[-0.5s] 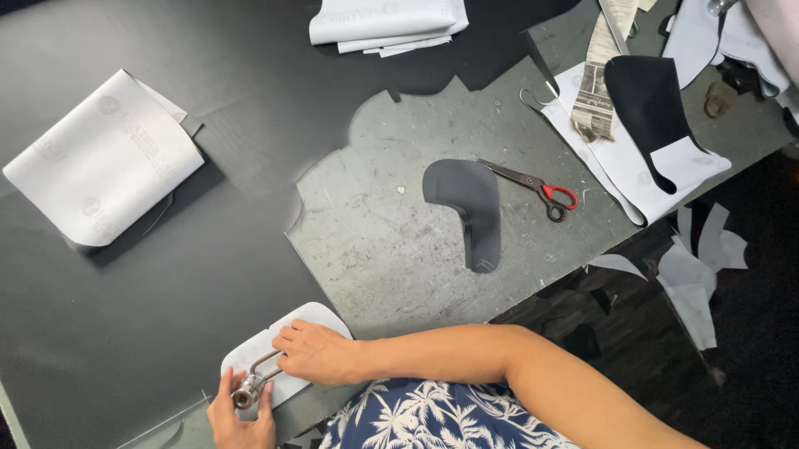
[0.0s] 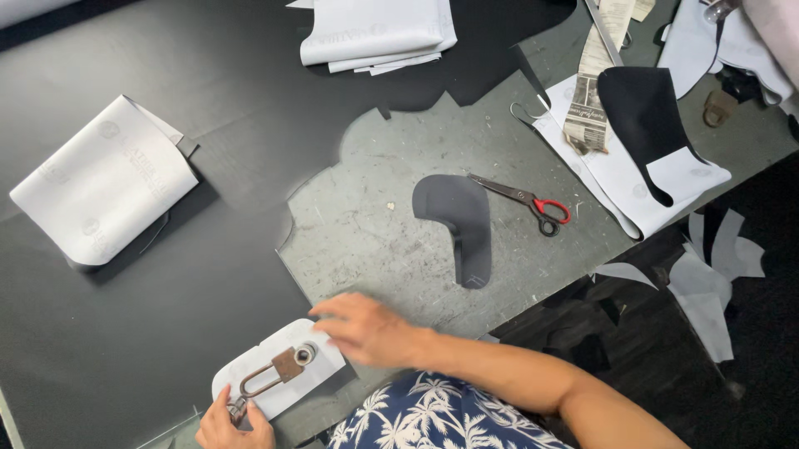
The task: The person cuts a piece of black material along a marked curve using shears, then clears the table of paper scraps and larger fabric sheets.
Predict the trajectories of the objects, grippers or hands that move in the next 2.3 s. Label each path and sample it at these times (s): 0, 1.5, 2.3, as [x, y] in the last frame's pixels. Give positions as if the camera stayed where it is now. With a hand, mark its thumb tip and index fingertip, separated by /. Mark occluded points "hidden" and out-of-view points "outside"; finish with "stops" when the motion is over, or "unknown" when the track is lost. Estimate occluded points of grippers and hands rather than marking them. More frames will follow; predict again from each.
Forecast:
left hand: [251, 403]/[225, 387] [398, 342]/[393, 325] [394, 343]/[391, 327]
right hand: [333, 344]/[318, 329] [539, 237]/[545, 213] [539, 236]/[546, 212]

